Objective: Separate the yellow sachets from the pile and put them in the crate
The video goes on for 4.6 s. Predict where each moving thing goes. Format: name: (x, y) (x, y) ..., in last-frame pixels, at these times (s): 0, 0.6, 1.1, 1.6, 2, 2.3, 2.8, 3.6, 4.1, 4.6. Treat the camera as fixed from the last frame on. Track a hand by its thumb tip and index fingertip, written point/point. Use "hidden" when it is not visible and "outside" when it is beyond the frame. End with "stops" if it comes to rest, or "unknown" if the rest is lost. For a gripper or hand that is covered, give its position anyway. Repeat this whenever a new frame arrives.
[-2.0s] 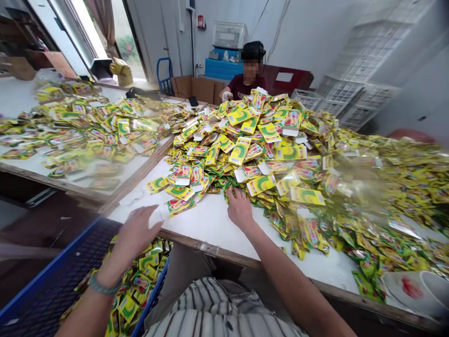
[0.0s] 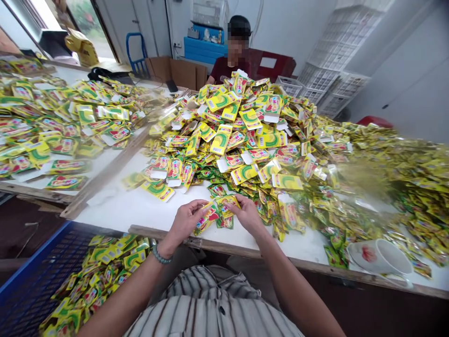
yellow printed box: (206, 218) (207, 226) (212, 226) (211, 220) (209, 220) (208, 223) (211, 227) (211, 228) (209, 230) (129, 266)
left hand: (211, 208)/(210, 204) (219, 218)/(215, 208) (225, 226)/(221, 214) (221, 218)/(218, 207) (213, 209)/(208, 196) (211, 210)/(206, 200) (216, 214)/(207, 201) (215, 214)/(213, 202) (213, 215)/(213, 203) (155, 250)/(158, 231)
right hand: (223, 203)/(226, 205) (222, 203)/(225, 203) (222, 208)/(225, 209) (222, 213)/(220, 203) (220, 212)/(218, 207) (216, 212)/(215, 201) (220, 209)/(218, 208) (223, 211)/(217, 210) (223, 217)/(215, 213) (210, 230)/(202, 229)

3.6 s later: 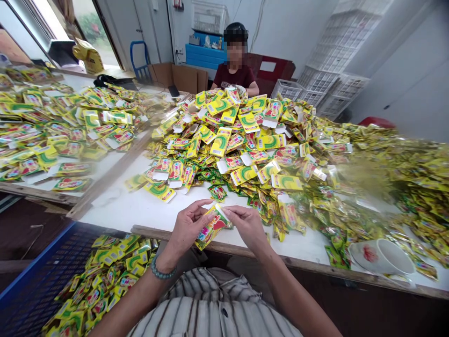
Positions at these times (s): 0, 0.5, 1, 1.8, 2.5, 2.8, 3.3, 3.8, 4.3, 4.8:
yellow printed box: (212, 227) (209, 228) (133, 263) hidden hidden hidden hidden hidden hidden hidden
small yellow-green sachets: hidden hidden hidden (217, 204) (217, 204) (216, 207) (232, 208) (226, 198) (219, 206) (217, 206)
yellow printed box: (161, 192) (161, 192) (161, 192) (161, 192) (161, 192) (161, 192) (160, 190) (200, 206) (214, 225) (213, 227)
left hand: (216, 214)/(213, 202) (214, 215)/(214, 204) (157, 248)/(160, 231) (214, 203)/(206, 199) (216, 200)/(210, 201) (211, 203)/(206, 205) (157, 194)/(167, 188) (203, 207)/(195, 197) (222, 219)/(216, 209) (222, 220)/(217, 209)
right hand: (224, 211)/(218, 210) (224, 217)/(216, 213) (210, 230)/(203, 229) (218, 200)/(217, 200) (217, 201)/(220, 202) (212, 208)/(212, 208) (229, 209)/(230, 207) (229, 199)/(230, 194) (224, 204)/(221, 202) (220, 206)/(221, 205)

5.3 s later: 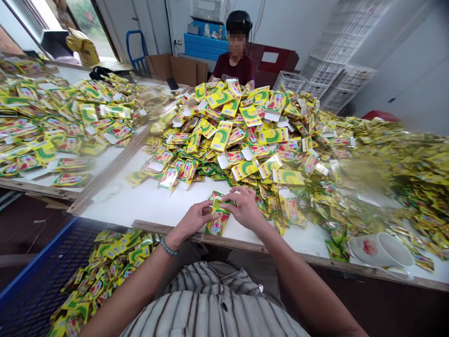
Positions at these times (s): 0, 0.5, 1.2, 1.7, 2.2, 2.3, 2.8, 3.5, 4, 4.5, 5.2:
yellow printed box: (217, 223) (217, 221) (218, 221) (217, 221) (214, 219) (216, 221) (216, 222) (217, 221) (216, 222) (103, 245) hidden
left hand: (222, 217)/(222, 207) (222, 219)/(225, 209) (223, 219)/(227, 211) (224, 217)/(224, 209) (218, 212)/(212, 201) (219, 214)/(216, 205) (218, 214)/(209, 204) (218, 215)/(215, 200) (218, 216)/(218, 209) (135, 207)/(134, 203) (217, 201)/(213, 197)
right hand: (221, 203)/(220, 202) (225, 202)/(224, 203) (230, 207)/(227, 203) (225, 207)/(221, 206) (229, 207)/(228, 205) (228, 209)/(227, 206) (221, 206)/(218, 208) (221, 207)/(218, 209) (219, 211)/(215, 211) (239, 210)/(234, 200) (254, 235)/(256, 231)

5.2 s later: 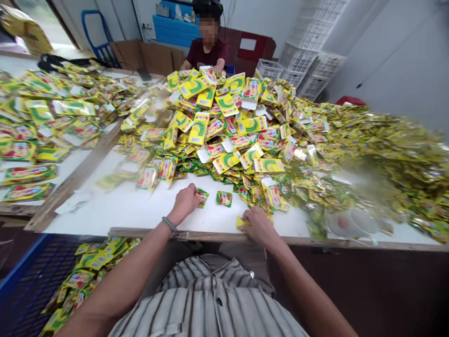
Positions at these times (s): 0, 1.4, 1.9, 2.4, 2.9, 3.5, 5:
small green sachet: (201, 198) (194, 203) (196, 202) hidden hidden hidden hidden
small yellow sachet: (243, 223) (213, 210) (206, 203) (197, 208) (209, 207) (219, 204) (203, 196)
yellow printed box: (147, 177) (147, 177) (147, 177) (147, 177) (166, 190) (186, 200) (201, 218)
yellow printed box: (167, 168) (167, 168) (167, 168) (167, 168) (167, 168) (164, 176) (163, 183)
left hand: (202, 197)/(198, 193) (201, 196)/(192, 199) (202, 203)/(195, 200) (174, 187)/(171, 187) (174, 186)/(153, 183) (175, 199)/(186, 184) (212, 208)/(207, 202)
right hand: (241, 226)/(243, 222) (214, 207)/(216, 207) (205, 201)/(207, 201) (198, 206)/(202, 202) (210, 205)/(214, 199) (217, 202)/(219, 196) (207, 195)/(202, 190)

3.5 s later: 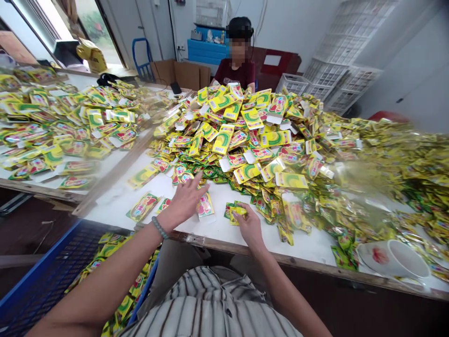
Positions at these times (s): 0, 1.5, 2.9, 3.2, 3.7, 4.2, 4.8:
small yellow sachet: (238, 213) (224, 204) (222, 207) (224, 209) (224, 211) (224, 210) hidden
yellow printed box: (204, 205) (219, 226) stops
left hand: (194, 202)/(206, 190) (231, 217)/(225, 210) (230, 220)/(224, 214) (229, 219)/(228, 214) (229, 221)/(222, 217) (229, 221)/(220, 217) (222, 221)/(219, 212)
right hand: (235, 212)/(236, 206) (226, 203)/(222, 197) (228, 207)/(218, 196) (228, 205)/(216, 197) (234, 207)/(222, 200) (235, 208)/(223, 201) (222, 218)/(214, 202)

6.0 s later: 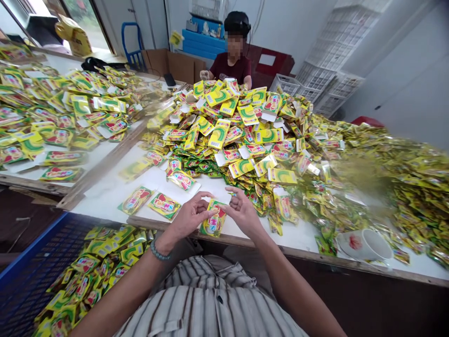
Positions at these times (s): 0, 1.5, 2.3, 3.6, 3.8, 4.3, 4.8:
yellow printed box: (213, 219) (110, 257) hidden hidden hidden hidden hidden
yellow printed box: (165, 206) (165, 206) (189, 196) (187, 204) (187, 204) (187, 204) (194, 201)
small green sachet: hidden (234, 198) (236, 207) hidden hidden hidden hidden
small yellow-green sachets: hidden hidden hidden (231, 210) (227, 213) (217, 214) (205, 209)
left hand: (217, 212)/(212, 200) (134, 229)/(128, 224) (201, 197)/(186, 193) (229, 206)/(224, 206) (227, 206)/(222, 209) (221, 212)/(218, 211) (192, 199)/(185, 202)

